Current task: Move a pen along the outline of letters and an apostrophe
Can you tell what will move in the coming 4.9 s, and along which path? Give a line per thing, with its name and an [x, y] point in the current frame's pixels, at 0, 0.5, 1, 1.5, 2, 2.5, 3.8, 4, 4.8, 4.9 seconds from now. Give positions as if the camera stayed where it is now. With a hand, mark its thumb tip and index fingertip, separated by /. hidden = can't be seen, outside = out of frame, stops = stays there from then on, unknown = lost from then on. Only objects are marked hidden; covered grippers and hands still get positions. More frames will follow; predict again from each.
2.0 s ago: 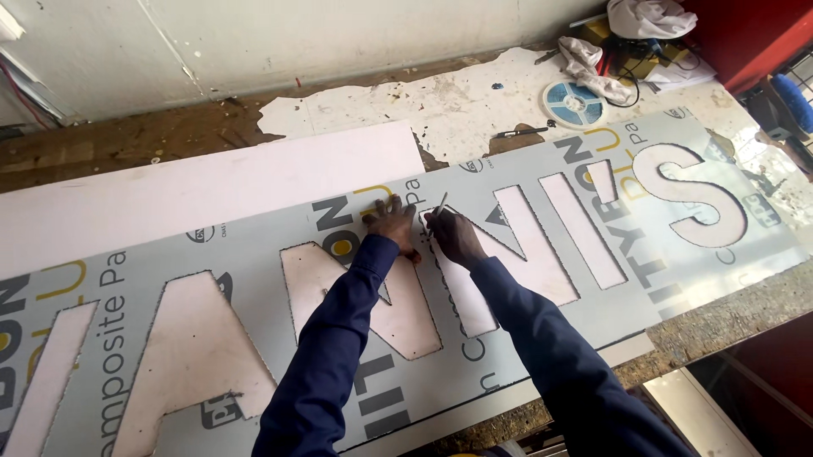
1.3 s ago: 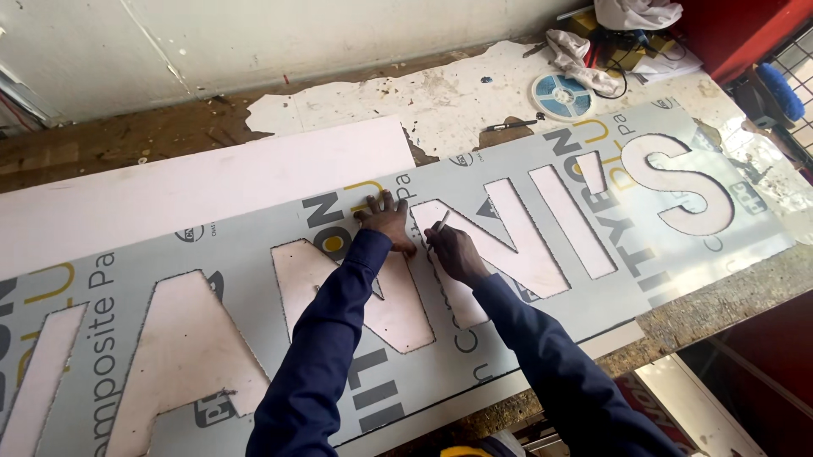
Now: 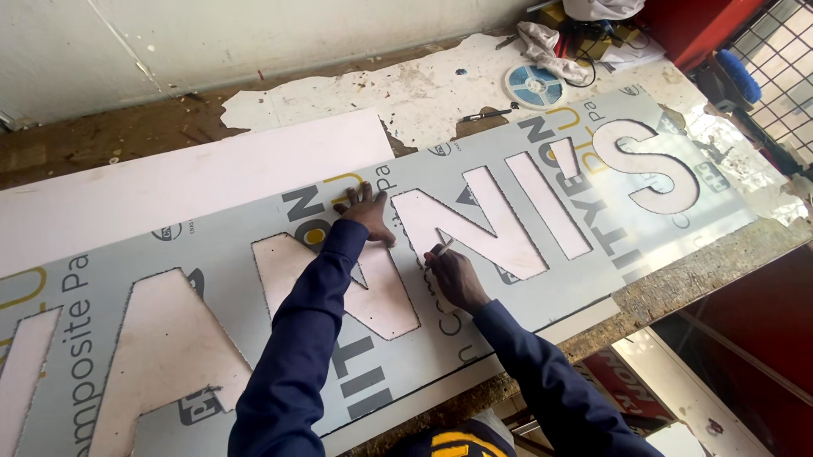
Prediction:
silver pen: [442, 250] [449, 265] [455, 278] [456, 284] [460, 291] [461, 292] [460, 300] [456, 303] [463, 305] [467, 302]
right hand: [428, 256]/[428, 262] [434, 270]/[436, 279] [441, 285]/[439, 292] [442, 291]/[443, 296] [444, 297]/[446, 301] [444, 300]/[447, 304] [442, 305]/[447, 306] [443, 309]/[445, 309] [447, 308]/[451, 309] [451, 307]/[454, 306]

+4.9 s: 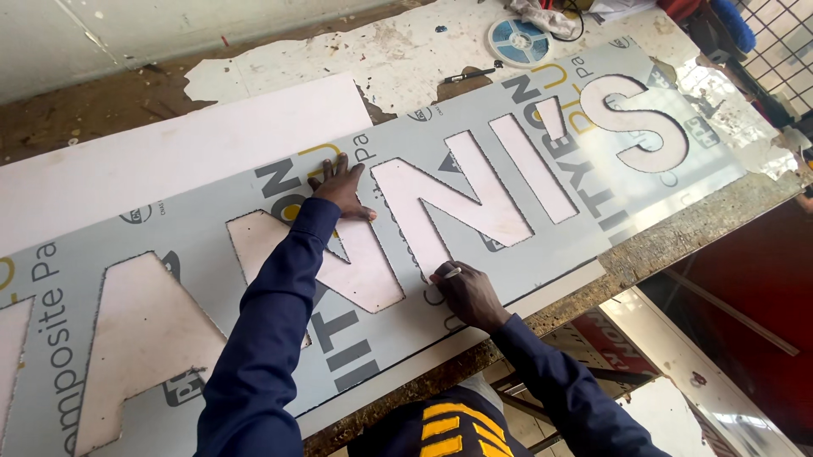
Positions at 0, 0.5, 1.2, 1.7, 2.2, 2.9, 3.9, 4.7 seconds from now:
silver pen: [451, 273] [468, 264] [472, 259] [464, 250] [452, 227] [436, 205] [425, 181] [431, 181]
right hand: [434, 278]/[438, 278] [451, 269]/[454, 270] [457, 265]/[459, 265] [452, 256]/[453, 255] [440, 239]/[438, 236] [432, 217]/[431, 215] [417, 195]/[418, 194] [421, 192]/[421, 189]

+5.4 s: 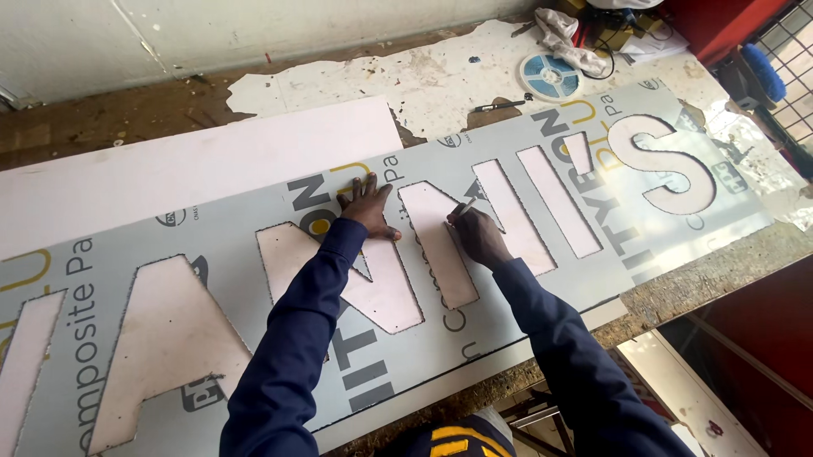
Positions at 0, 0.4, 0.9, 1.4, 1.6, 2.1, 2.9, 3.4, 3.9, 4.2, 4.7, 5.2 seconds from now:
silver pen: [464, 209] [480, 221] [507, 235] [529, 250] [538, 253] [554, 262] [572, 260] [581, 258] [582, 260] [576, 251] [568, 236] [564, 229]
right hand: [455, 223]/[453, 219] [471, 232]/[469, 231] [496, 245]/[492, 246] [513, 258]/[509, 257] [519, 260]/[519, 259] [534, 269]/[532, 268] [553, 270]/[546, 266] [562, 263]/[556, 263] [562, 263]/[559, 261] [561, 260]/[556, 254] [555, 245]/[548, 240] [549, 233]/[543, 232]

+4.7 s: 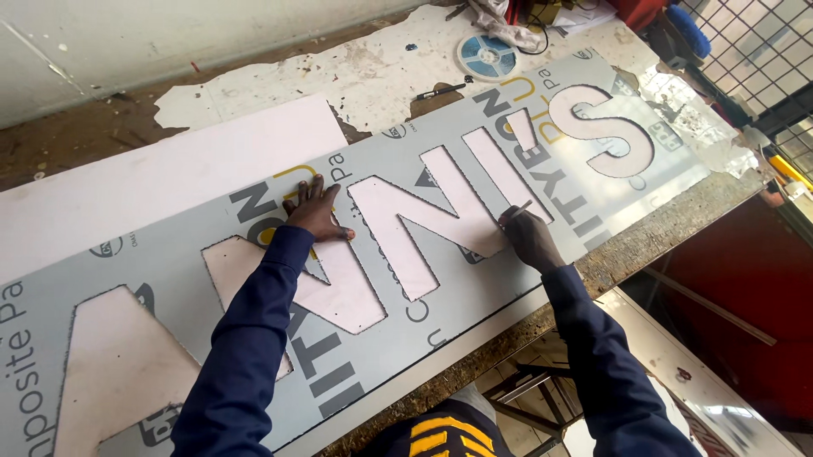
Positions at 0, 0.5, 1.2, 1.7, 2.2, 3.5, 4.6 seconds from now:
silver pen: [517, 212] [513, 205] [504, 193] [490, 170] [476, 153] [453, 130] [432, 135]
right hand: [505, 222]/[499, 218] [499, 212]/[493, 211] [490, 198]/[485, 200] [477, 182]/[470, 180] [464, 163]/[459, 163] [443, 136]/[439, 139] [418, 145]/[418, 150]

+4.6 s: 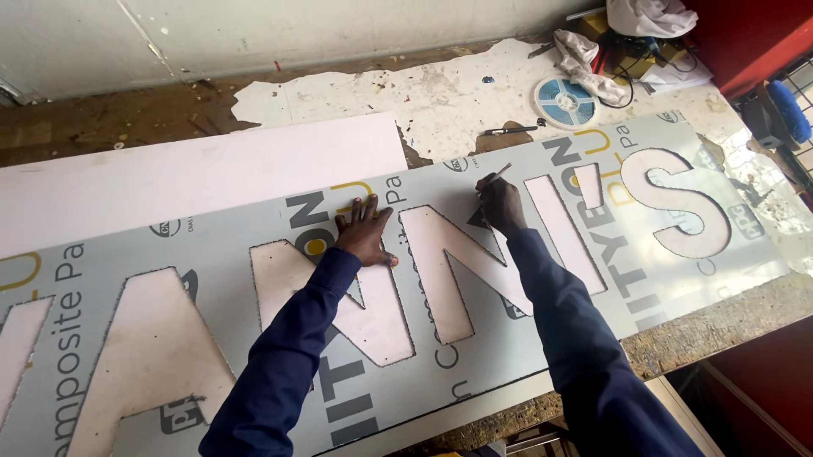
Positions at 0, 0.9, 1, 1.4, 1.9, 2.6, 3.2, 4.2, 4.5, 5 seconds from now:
silver pen: [495, 176] [507, 205] [509, 211] [521, 229] [528, 247] [533, 258] [527, 260] [506, 244] [492, 230] [469, 215]
right hand: [480, 184]/[477, 188] [498, 220]/[491, 217] [500, 225]/[491, 220] [507, 243]/[500, 241] [513, 261]/[507, 254] [516, 265]/[510, 262] [511, 264]/[504, 260] [494, 251]/[489, 252] [479, 242]/[474, 240] [459, 222]/[454, 224]

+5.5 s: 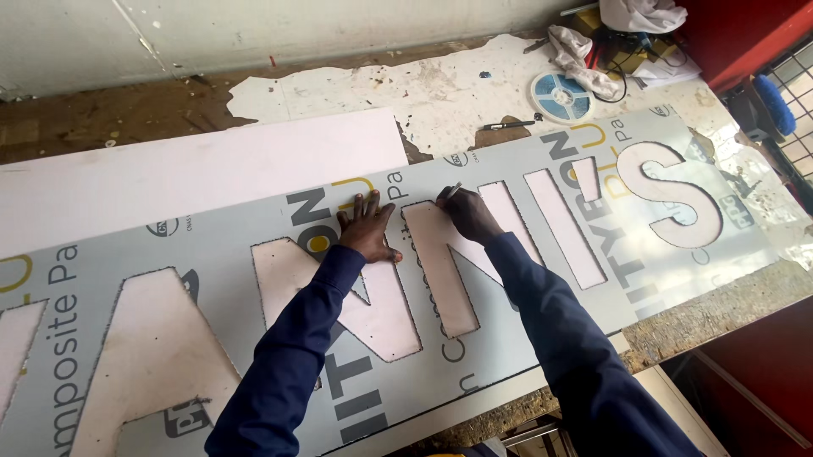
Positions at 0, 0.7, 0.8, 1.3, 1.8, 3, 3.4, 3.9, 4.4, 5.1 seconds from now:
silver pen: [451, 193] [440, 189] [438, 189] [419, 197] [536, 212] [582, 232] [586, 230] [595, 178] [576, 162] [555, 158]
left hand: [403, 259]/[392, 207] [404, 260]/[391, 207] [404, 260]/[391, 207] [393, 255]/[393, 205] [404, 261]/[393, 206] [541, 219]/[524, 175] [532, 219]/[521, 173] [525, 205]/[529, 175] [526, 215]/[509, 167] [524, 210]/[512, 166]
right hand: [442, 204]/[438, 203] [429, 196]/[425, 196] [430, 199]/[426, 196] [406, 205]/[402, 201] [515, 207]/[513, 207] [575, 223]/[562, 222] [576, 217]/[563, 214] [577, 175]/[576, 176] [566, 160]/[557, 163] [542, 160]/[543, 165]

